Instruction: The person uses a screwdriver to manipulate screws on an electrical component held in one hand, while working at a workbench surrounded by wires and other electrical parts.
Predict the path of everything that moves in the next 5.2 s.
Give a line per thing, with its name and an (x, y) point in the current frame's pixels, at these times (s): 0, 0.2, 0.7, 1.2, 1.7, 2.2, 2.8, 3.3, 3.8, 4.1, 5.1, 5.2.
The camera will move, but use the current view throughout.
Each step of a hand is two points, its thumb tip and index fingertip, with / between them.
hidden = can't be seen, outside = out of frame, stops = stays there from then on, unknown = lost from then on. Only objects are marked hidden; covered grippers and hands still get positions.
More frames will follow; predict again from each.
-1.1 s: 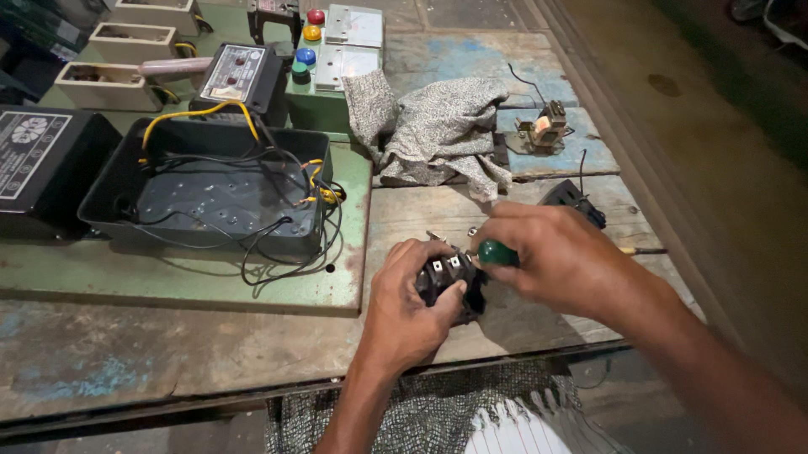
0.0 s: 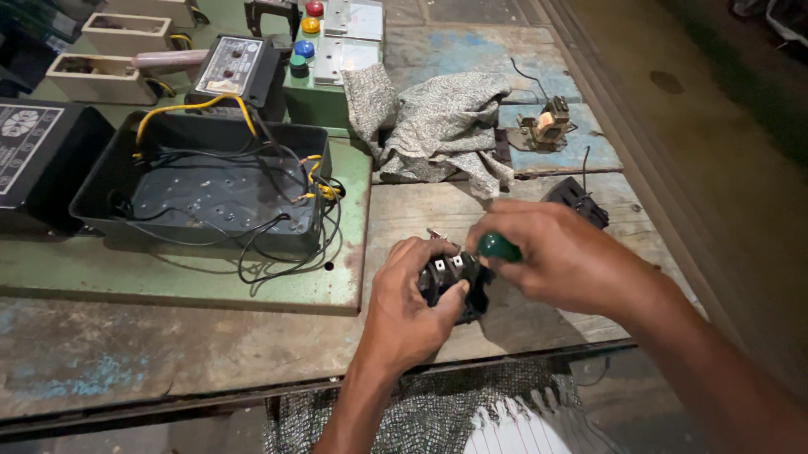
green-handled screwdriver: (491, 250) (489, 245) (489, 249) (494, 248) (497, 248) (496, 251) (500, 245) (495, 241) (508, 213) (516, 215) (508, 253) (509, 255)
right hand: (478, 274)/(470, 249) (478, 267)/(493, 250) (478, 270)/(482, 252) (485, 271)/(477, 247) (484, 270)/(478, 246) (487, 274)/(476, 251) (493, 267)/(480, 242) (480, 268)/(485, 252) (511, 229)/(507, 207) (506, 228)/(503, 210) (482, 283)/(473, 246) (485, 290)/(473, 251)

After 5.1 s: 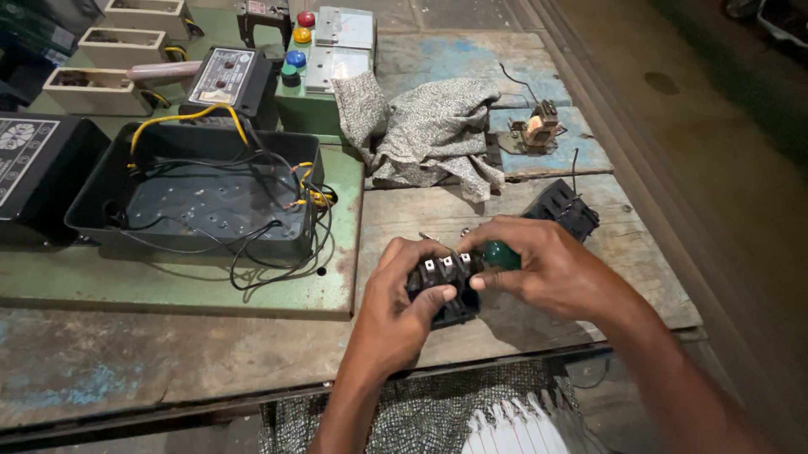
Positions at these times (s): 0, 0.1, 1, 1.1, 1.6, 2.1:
green-handled screwdriver: (497, 255) (498, 257) (614, 236) (644, 231) (567, 261) (544, 270)
black contactor block with metal terminals: (446, 286) (446, 284) (395, 231) (396, 239) (412, 253) (404, 258)
left hand: (452, 294)/(446, 257) (450, 293)/(446, 253) (381, 228)/(377, 177) (358, 235)/(381, 182) (365, 233)/(404, 208) (345, 226)/(400, 212)
right hand: (472, 285)/(463, 249) (475, 292)/(464, 254) (600, 173)/(594, 183) (687, 169)/(667, 173) (644, 249)/(610, 254) (615, 265)/(584, 265)

